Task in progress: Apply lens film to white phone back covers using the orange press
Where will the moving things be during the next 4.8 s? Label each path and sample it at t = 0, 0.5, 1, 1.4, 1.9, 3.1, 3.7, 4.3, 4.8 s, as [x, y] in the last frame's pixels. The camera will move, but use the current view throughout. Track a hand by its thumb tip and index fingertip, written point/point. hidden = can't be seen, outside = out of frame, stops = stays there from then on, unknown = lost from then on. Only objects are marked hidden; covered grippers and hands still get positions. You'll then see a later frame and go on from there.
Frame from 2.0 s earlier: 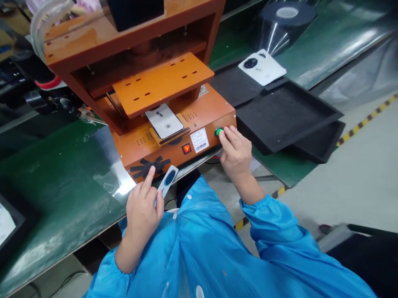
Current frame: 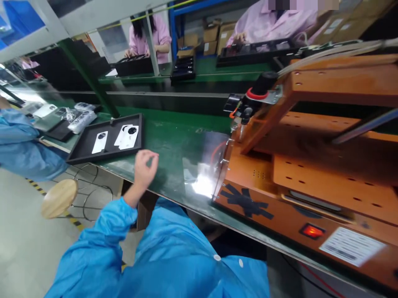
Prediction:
white phone back cover: [129, 137] [132, 134] [135, 132] [157, 163] [156, 165] [156, 165] [167, 177] [171, 179] [171, 179]
small clear lens film: hidden hidden hidden hidden hidden [195, 180] [172, 165] [167, 168] [168, 169]

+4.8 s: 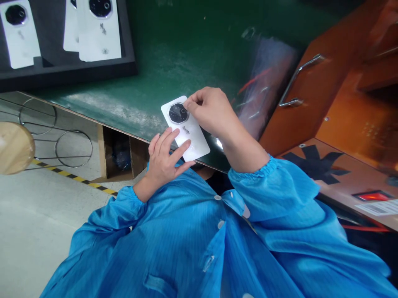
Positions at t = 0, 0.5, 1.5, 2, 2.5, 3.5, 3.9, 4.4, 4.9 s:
white phone back cover: outside outside outside outside outside [324, 158] [262, 198] [259, 202] [264, 206]
white phone back cover: [185, 128] [186, 128] [185, 129] [182, 135] [250, 135] outside outside outside outside
left hand: [193, 162]/[188, 142] [193, 161]/[189, 142] [192, 161]/[187, 142] [165, 155]/[168, 132] outside [390, 198]/[350, 194] [284, 212]/[255, 213] [274, 213]/[251, 215] [284, 216]/[271, 217]
right hand: [187, 104]/[187, 111] [184, 103]/[187, 109] [203, 112]/[193, 97] [200, 166]/[191, 156] unknown

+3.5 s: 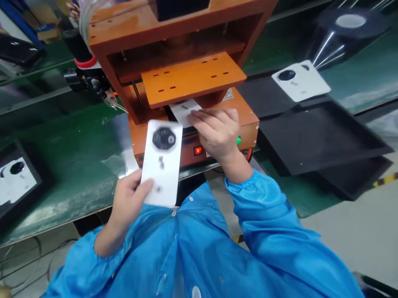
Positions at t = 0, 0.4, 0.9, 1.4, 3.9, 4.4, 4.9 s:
white phone back cover: [162, 162] [174, 199] [177, 202] [182, 202] [283, 78] hidden hidden
white phone back cover: [187, 112] [180, 117] [182, 118] [183, 121] [186, 137] stops
white phone back cover: [20, 179] [20, 179] [20, 179] [20, 179] [20, 179] [20, 179] [44, 182]
left hand: [156, 177]/[156, 181] [159, 207]/[151, 220] [162, 210]/[154, 222] [166, 208]/[169, 213] unknown
right hand: [197, 124]/[185, 121] [188, 132]/[182, 127] [178, 121]/[183, 112] [169, 108]/[181, 101] [291, 85]/[306, 76] unknown

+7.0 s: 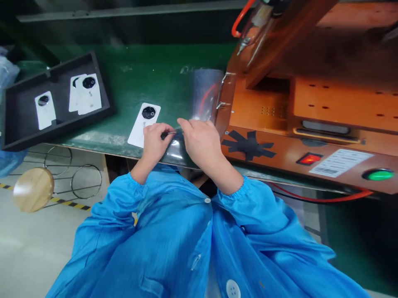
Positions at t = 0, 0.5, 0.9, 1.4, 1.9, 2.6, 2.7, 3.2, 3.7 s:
white phone back cover: [144, 125] [144, 125] [144, 125] [160, 145] stops
small clear lens film: hidden [178, 132] [183, 115] [161, 121] [158, 132] stops
clear plastic backing sheet: [175, 142] [177, 142] [189, 134] hidden hidden hidden hidden hidden hidden
left hand: [171, 133]/[172, 133] [177, 138]/[180, 129] [182, 135]/[177, 109] [172, 167]/[163, 149] [175, 169]/[166, 149] stops
right hand: [185, 128]/[178, 122] [184, 133]/[182, 136] [186, 107]/[186, 113] [161, 118]/[162, 122] [158, 126]/[158, 130] [158, 126]/[158, 131] [158, 126]/[158, 131] [157, 127]/[157, 132] [164, 120]/[157, 118]

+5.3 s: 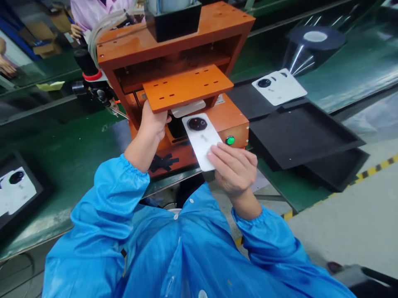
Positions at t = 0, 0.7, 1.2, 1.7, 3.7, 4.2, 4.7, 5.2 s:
white phone back cover: [188, 108] [160, 189] [184, 203] [176, 182] [234, 96] hidden hidden hidden
white phone back cover: [204, 141] [179, 117] [177, 119] [187, 140] stops
small clear lens film: [197, 124] [172, 106] [172, 106] [168, 103] hidden hidden hidden hidden
clear plastic backing sheet: hidden hidden hidden hidden [147, 207] [133, 222] [120, 214] [120, 214]
left hand: [169, 100]/[167, 101] [155, 190]/[153, 193] [168, 200]/[171, 201] [165, 185]/[164, 188] [132, 208]/[140, 213] [112, 214]/[126, 206] [114, 206]/[118, 204] [119, 218]/[129, 212]
right hand: [214, 158]/[201, 154] [182, 130]/[176, 125] [187, 128]/[179, 124] [236, 154]/[231, 140] [167, 209]/[153, 206] [161, 241]/[149, 243] [134, 218]/[117, 220] [121, 213]/[115, 216]

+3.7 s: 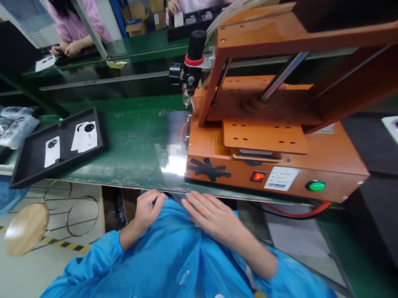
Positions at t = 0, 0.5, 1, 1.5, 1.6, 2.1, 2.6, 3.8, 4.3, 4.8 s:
white phone back cover: [88, 136] [88, 136] [88, 136] [88, 136] [88, 136] [88, 136] [88, 136] [87, 138] [77, 128] [143, 177]
small clear lens film: hidden hidden [156, 191] [153, 189] [152, 189] [159, 196] [144, 183] [144, 184] [152, 176] [153, 164]
clear plastic backing sheet: [175, 197] [159, 203] [153, 191] [151, 191] [149, 192] hidden hidden hidden hidden hidden
left hand: [163, 191]/[166, 198] [145, 186]/[155, 186] [150, 181]/[151, 180] [150, 193]/[157, 192] [150, 197]/[158, 194] [107, 192]/[102, 192] [135, 201]/[139, 196] [99, 143]/[93, 142] [76, 131]/[67, 127] [152, 190]/[141, 170]
right hand: [193, 210]/[182, 200] [179, 236]/[167, 230] [164, 202]/[152, 196] [153, 190]/[148, 190] [154, 190]/[148, 193] [159, 195]/[161, 196] [150, 183]/[146, 183] [149, 182]/[151, 187] [152, 172]/[158, 178] [153, 159]/[156, 164]

